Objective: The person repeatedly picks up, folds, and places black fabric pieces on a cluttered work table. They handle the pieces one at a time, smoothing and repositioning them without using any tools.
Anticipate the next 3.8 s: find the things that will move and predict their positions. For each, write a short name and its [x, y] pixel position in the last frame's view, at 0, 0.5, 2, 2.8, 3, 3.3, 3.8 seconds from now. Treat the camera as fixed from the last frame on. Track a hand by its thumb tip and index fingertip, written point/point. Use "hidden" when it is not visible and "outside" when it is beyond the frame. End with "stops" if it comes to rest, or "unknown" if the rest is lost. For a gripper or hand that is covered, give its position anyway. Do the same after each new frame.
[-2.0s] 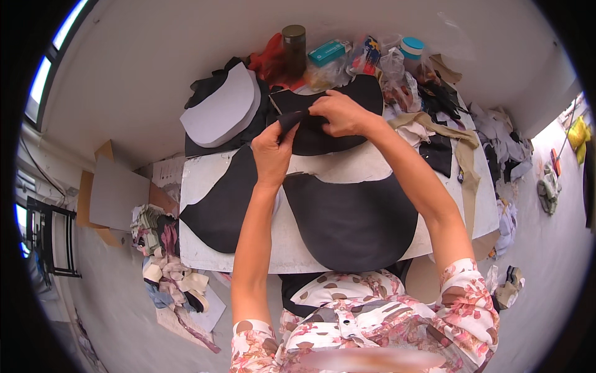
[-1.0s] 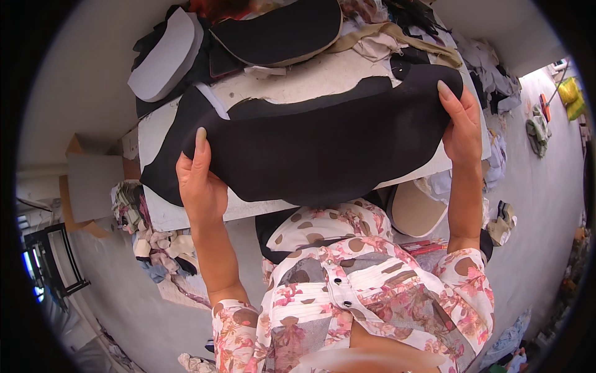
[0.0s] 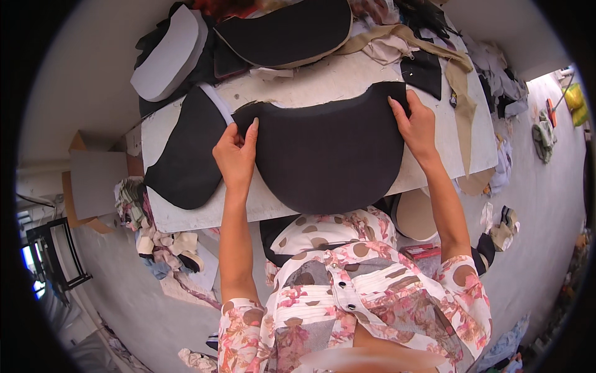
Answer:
left hand: [254, 121]/[242, 144] [254, 129]/[235, 121] [273, 118]/[268, 118] [315, 178]/[313, 138] [310, 176]/[308, 135] [291, 156]/[275, 117] [161, 213]/[162, 205]
right hand: [389, 100]/[399, 100] [389, 103]/[407, 76] [337, 111]/[345, 104] [348, 163]/[338, 122] [349, 163]/[337, 122] [352, 158]/[338, 118] [192, 185]/[189, 172]

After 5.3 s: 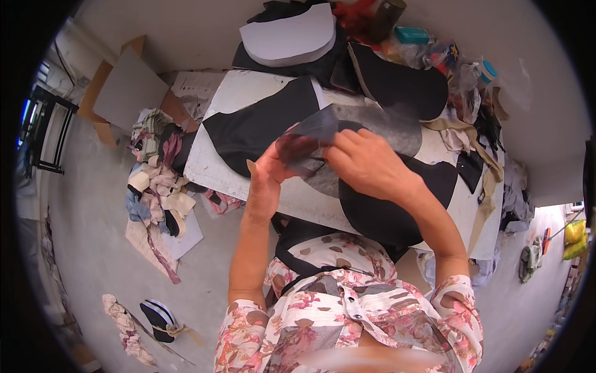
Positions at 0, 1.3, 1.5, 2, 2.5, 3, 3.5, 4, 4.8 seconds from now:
sheer black fabric piece: [352, 140] [385, 208] [383, 198] [395, 193] [402, 204] [414, 226] [388, 208] [385, 196] [386, 195]
left hand: [262, 160]/[300, 132] [341, 149]/[339, 149] [344, 140]/[340, 138] [348, 139]/[344, 136] [368, 168]/[373, 161] [326, 183]/[315, 174] [345, 141]/[343, 142] [348, 134]/[338, 135] [373, 184]/[376, 149]
right hand: [336, 164]/[335, 157] [447, 201]/[448, 201] [443, 193]/[443, 192] [453, 195]/[465, 175] [429, 208]/[430, 187] [466, 251]/[481, 240] [451, 200]/[456, 196] [446, 179]/[447, 180] unknown

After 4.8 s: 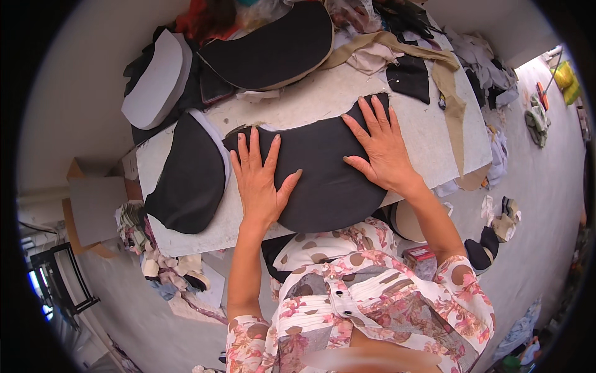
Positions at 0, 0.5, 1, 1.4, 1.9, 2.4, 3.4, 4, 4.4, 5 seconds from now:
black curved fabric piece: [272, 54] [265, 52] [267, 49] [272, 87] [268, 89] [313, 181] [320, 173] [320, 174] [318, 174] [312, 176]
left hand: [297, 171]/[278, 136] [258, 155]/[240, 135] [217, 95]/[236, 96] [235, 79]/[231, 73] [174, 123]/[166, 109] [190, 181]/[196, 171] [248, 141]/[247, 148] [247, 141]/[245, 148] [245, 142]/[242, 147] [301, 168]/[276, 133]

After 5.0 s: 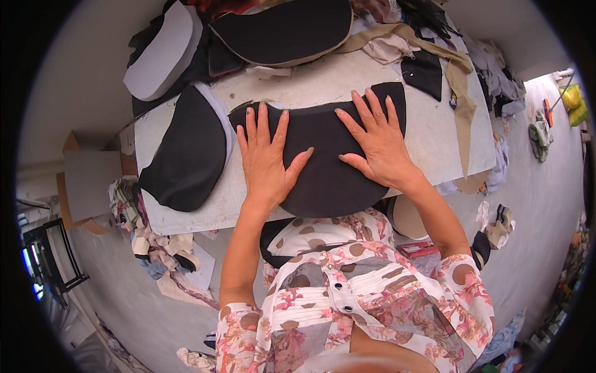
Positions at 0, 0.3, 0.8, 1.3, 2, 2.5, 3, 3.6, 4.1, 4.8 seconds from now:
sheer black fabric piece: [186, 154] [186, 154] [186, 154] [181, 160] [180, 86] [231, 75] [274, 180] [262, 184] [260, 193] [324, 197]
left hand: [308, 151]/[286, 112] [304, 148]/[278, 110] [185, 156]/[181, 144] [149, 220]/[149, 209] [183, 186]/[167, 184] [184, 190]/[217, 154] [174, 227]/[207, 148] [262, 219]/[236, 172] [228, 200]/[218, 186] [234, 176]/[234, 171]
right hand: [340, 157]/[340, 112] [333, 113]/[332, 85] [265, 61]/[267, 54] [198, 176]/[196, 171] [201, 48]/[198, 59] [268, 130]/[261, 116] [289, 189]/[291, 180] [265, 191]/[265, 178] [272, 150]/[240, 120] [419, 159]/[423, 146]

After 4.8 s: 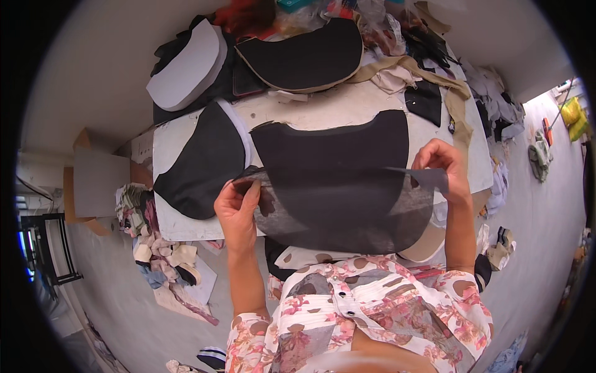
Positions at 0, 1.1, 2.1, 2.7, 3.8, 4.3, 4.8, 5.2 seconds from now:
sheer black fabric piece: [335, 207] [333, 175] [335, 174] [335, 174] [335, 174] hidden hidden hidden
black curved fabric piece: [303, 61] [303, 61] [303, 61] [301, 56] [333, 148] [333, 175] [334, 178] [338, 175]
left hand: [254, 185]/[254, 181] [264, 146]/[260, 152] [304, 162]/[278, 128] [256, 81]/[273, 90] [199, 150]/[208, 126] [266, 148]/[271, 151] [267, 140]/[260, 148] [303, 157]/[299, 137]
right hand: [419, 176]/[422, 165] [392, 131]/[405, 136] [345, 94]/[347, 87] [300, 82]/[301, 80] [449, 97]/[435, 82] [405, 121]/[399, 122] [394, 124]/[404, 122] [367, 202]/[366, 189]

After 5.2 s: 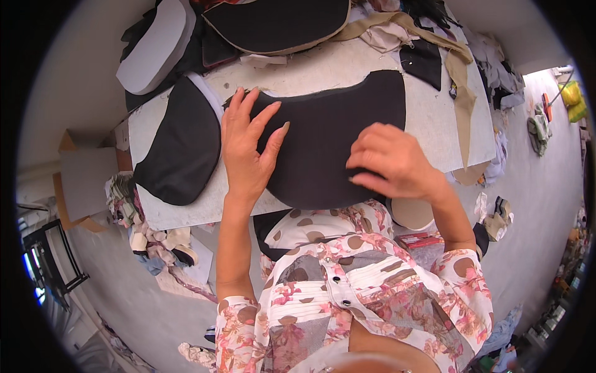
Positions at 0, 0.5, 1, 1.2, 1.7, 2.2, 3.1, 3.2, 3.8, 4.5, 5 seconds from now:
sheer black fabric piece: [182, 149] [182, 149] [182, 149] [182, 149] [182, 149] [180, 151] [173, 160] [173, 160] [170, 165] [179, 174] [169, 184]
left hand: [282, 129]/[277, 107] [288, 138]/[282, 123] [307, 147]/[297, 109] [317, 152]/[301, 108] [189, 169]/[186, 161] [152, 192]/[147, 186] [151, 192]/[141, 192] [153, 193]/[144, 194] [157, 154]/[171, 137] [153, 187]/[151, 175] [138, 203]/[138, 171]
right hand: [360, 177]/[358, 163] [364, 204]/[362, 196] [347, 157]/[341, 104] [348, 149]/[341, 103] [208, 162]/[208, 156] [181, 164]/[183, 163] [164, 103]/[171, 106] [162, 104]/[170, 109] [201, 191]/[200, 187] [143, 154]/[159, 156] [174, 150]/[177, 147]

